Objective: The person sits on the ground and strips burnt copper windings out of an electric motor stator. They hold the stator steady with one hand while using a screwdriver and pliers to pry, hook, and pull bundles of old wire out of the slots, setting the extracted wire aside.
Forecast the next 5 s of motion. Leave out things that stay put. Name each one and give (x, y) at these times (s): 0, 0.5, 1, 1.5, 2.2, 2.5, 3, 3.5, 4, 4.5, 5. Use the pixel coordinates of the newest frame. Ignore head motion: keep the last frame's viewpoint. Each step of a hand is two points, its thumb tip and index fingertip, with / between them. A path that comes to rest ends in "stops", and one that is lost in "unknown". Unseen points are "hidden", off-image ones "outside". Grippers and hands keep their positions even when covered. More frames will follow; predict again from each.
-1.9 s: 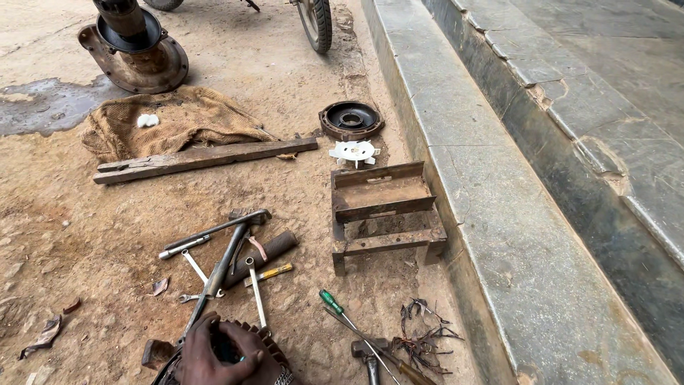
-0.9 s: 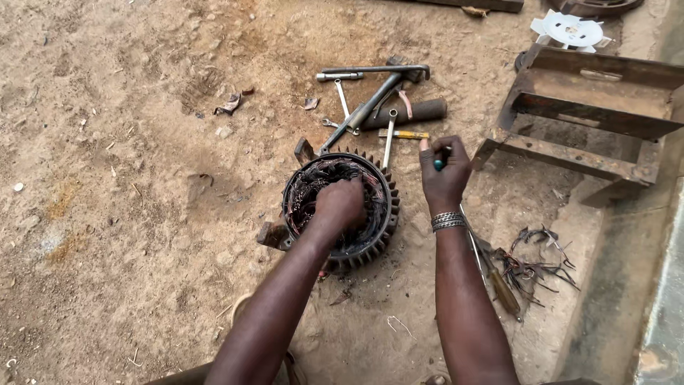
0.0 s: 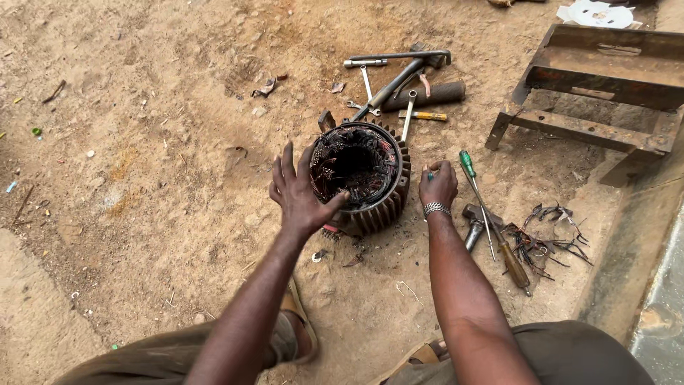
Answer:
green-handled screwdriver: (478, 201) (478, 201) (490, 191) (452, 109) (419, 172) (398, 192) (420, 190) (433, 193) (442, 188) (407, 251) (406, 220)
teal-handled pliers: (431, 176) (428, 213) stops
left hand: (347, 199)/(308, 151) (341, 201)/(312, 180) (352, 206)/(327, 179) (359, 193)/(333, 168) (362, 187)/(335, 162) (360, 186)/(333, 161) (357, 185)/(331, 162) (357, 189)/(331, 165) (354, 187)/(327, 164) (356, 187)/(329, 163) (360, 189)/(333, 165)
right hand: (426, 168)/(434, 165) (443, 188)/(465, 161) (491, 195)/(499, 186) (464, 117)/(471, 109) (472, 137)/(471, 153) (442, 181)/(443, 183) (472, 187)/(480, 172) (486, 196)/(470, 187) (487, 188)/(471, 183) (414, 295)/(423, 263) (424, 267)/(429, 232)

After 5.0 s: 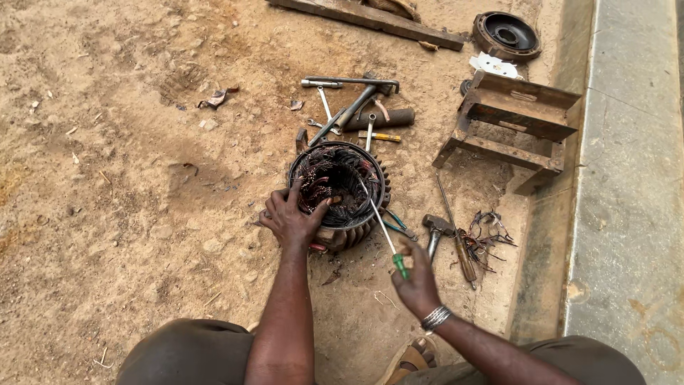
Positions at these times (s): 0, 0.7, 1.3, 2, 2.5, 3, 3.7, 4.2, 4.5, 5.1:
finned motor stator with burnt windings: (338, 191) (345, 196) (345, 192) (338, 194) (347, 206) (340, 201) (340, 205) (342, 206) (337, 204) (341, 193)
green-handled screwdriver: (386, 232) (356, 148) (362, 232) (417, 231) stops
teal-handled pliers: (400, 227) (400, 227) (400, 227) (400, 227) (400, 227) (400, 227) (400, 227) (392, 222) (387, 220) (442, 149)
left hand: (330, 205)/(299, 182) (339, 211)/(307, 190) (338, 207)/(306, 186) (270, 170)/(268, 178) (294, 189)/(280, 196) (285, 187)/(279, 193) (286, 186)/(281, 190) (287, 184)/(280, 189) (285, 181)/(276, 187) (315, 135)/(314, 125)
right hand: (399, 275)/(400, 242) (325, 105)/(334, 99) (345, 296)/(360, 297) (395, 225)/(395, 229) (366, 211)/(354, 165) (345, 190)/(354, 138) (345, 167)/(367, 147) (391, 244)/(397, 215) (392, 231)/(376, 222) (413, 147)/(416, 140)

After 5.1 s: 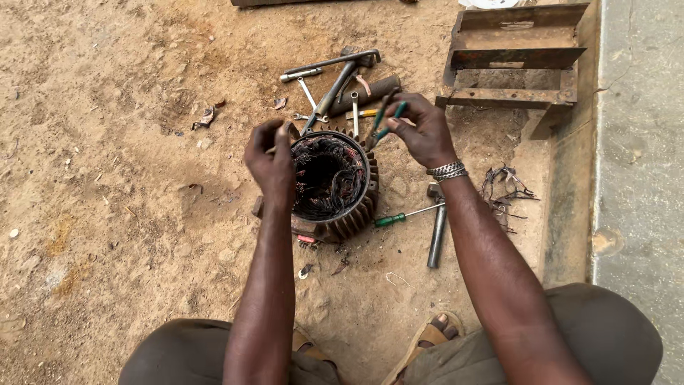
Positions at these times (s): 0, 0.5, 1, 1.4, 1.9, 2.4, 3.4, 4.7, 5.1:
green-handled screwdriver: (420, 211) (420, 211) (420, 211) (420, 211) (420, 211) (420, 211) hidden (427, 209) (432, 185)
teal-handled pliers: (385, 121) (356, 138) (354, 161) (353, 163) (361, 164) (362, 156) (351, 155) (401, 206) (401, 206)
left hand: (284, 133)/(281, 123) (345, 113)/(349, 101) (352, 129)/(347, 119) (356, 128)/(355, 121) (354, 124)/(357, 125) (384, 174)/(338, 113) (369, 160)/(357, 140) (320, 197)/(264, 171) (320, 198)/(284, 184)
right hand: (385, 120)/(386, 112) (355, 150)/(357, 144) (383, 174)/(382, 169) (377, 174)/(372, 169) (379, 166)/(377, 166) (353, 145)/(350, 123) (339, 156)/(343, 153) (401, 222)/(382, 201) (404, 173)/(401, 169)

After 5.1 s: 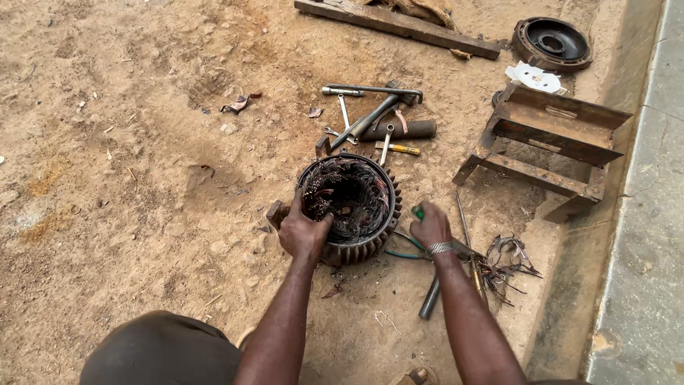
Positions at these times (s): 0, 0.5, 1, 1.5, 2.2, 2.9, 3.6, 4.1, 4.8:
green-handled screwdriver: (447, 237) (450, 214) (462, 253) (464, 245) (452, 244) (437, 244) (417, 219) (391, 174) (353, 232)
left hand: (330, 216)/(298, 192) (338, 212)/(309, 188) (345, 211)/(312, 186) (343, 213)/(309, 188) (343, 213)/(308, 187) (344, 210)/(311, 187) (350, 210)/(318, 188) (352, 215)/(320, 191) (346, 212)/(314, 189)
right hand: (416, 215)/(414, 210) (546, 170)/(498, 193) (551, 254)/(521, 266) (508, 254)/(490, 260) (494, 248)/(480, 258) (500, 265)/(475, 260) (437, 208)/(428, 224) (392, 149)/(392, 174) (325, 251)/(347, 254)

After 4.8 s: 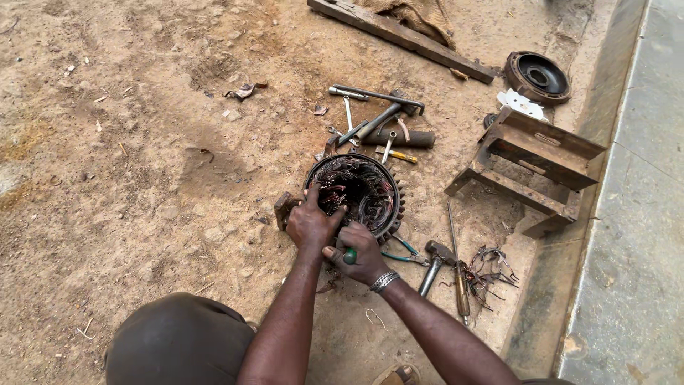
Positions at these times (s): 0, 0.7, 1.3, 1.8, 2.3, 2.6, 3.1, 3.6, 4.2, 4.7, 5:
green-handled screwdriver: (356, 230) (424, 264) stops
teal-handled pliers: (405, 252) (401, 254) (428, 232) (407, 178) (382, 202) (379, 210) (379, 216) (377, 208) (381, 195) stops
left hand: (345, 211)/(316, 185) (278, 179)/(272, 180) (284, 176)/(274, 172) (401, 161)/(408, 156) (383, 150)/(381, 142) (364, 174)/(355, 158) (399, 159)/(393, 163) (370, 160)/(371, 160) (393, 208)/(384, 152) (386, 213)/(370, 162) (390, 214)/(378, 155)
right hand: (327, 246)/(348, 251) (398, 271)/(401, 267) (418, 238)/(419, 239) (395, 190)/(404, 187) (380, 206)/(385, 205) (377, 214)/(381, 214) (367, 220)/(372, 220) (368, 220)/(370, 222) (361, 214)/(381, 183) (371, 176)/(360, 166) (374, 178)/(363, 165)

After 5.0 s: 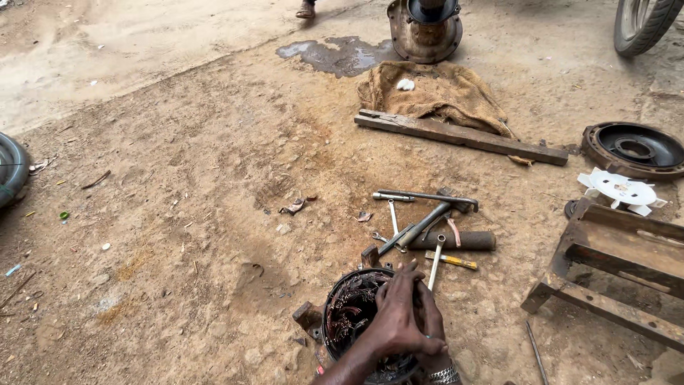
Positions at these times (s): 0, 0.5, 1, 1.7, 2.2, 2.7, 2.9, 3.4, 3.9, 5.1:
finned motor stator with burnt windings: (376, 326) (376, 326) (376, 326) (378, 329) (389, 321) (390, 322) (388, 323) stops
green-handled screwdriver: outside outside outside outside (515, 364) outside outside outside outside outside
teal-handled pliers: (421, 321) (389, 303) (467, 382) outside stops
left hand: (438, 345)/(417, 269) (400, 305)/(397, 290) (401, 328)/(394, 317) (368, 332)/(312, 290) (374, 330)/(348, 308) (379, 326)/(350, 303) (378, 327)/(348, 305) (371, 326)/(341, 304) stops
right hand: (419, 293)/(409, 275) (388, 299)/(387, 291) (458, 371)/(468, 360) outside outside/(649, 352) (589, 361)/outside outside (526, 380)/(510, 372) outside outside

